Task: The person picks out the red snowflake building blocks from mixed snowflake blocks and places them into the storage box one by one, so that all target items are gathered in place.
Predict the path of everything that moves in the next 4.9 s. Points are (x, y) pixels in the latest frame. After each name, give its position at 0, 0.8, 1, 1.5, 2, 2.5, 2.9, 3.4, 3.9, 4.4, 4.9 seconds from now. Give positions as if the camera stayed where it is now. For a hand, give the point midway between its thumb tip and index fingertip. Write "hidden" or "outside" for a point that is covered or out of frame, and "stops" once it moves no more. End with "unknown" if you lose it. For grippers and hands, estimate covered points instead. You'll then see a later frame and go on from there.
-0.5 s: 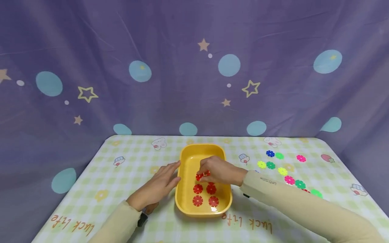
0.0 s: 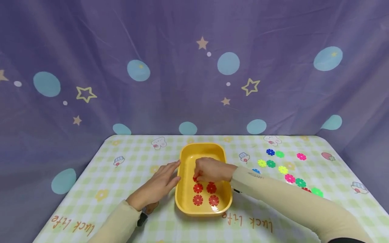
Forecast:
red snowflake block: hidden (283, 194) (284, 194) (285, 194) (286, 197) (259, 176) (221, 165) (199, 168) (197, 171) stops
right hand: (192, 177) (273, 192) (276, 197) (277, 199) (275, 198) (251, 179) (214, 170) (194, 171) (195, 164) (260, 159) (296, 194)

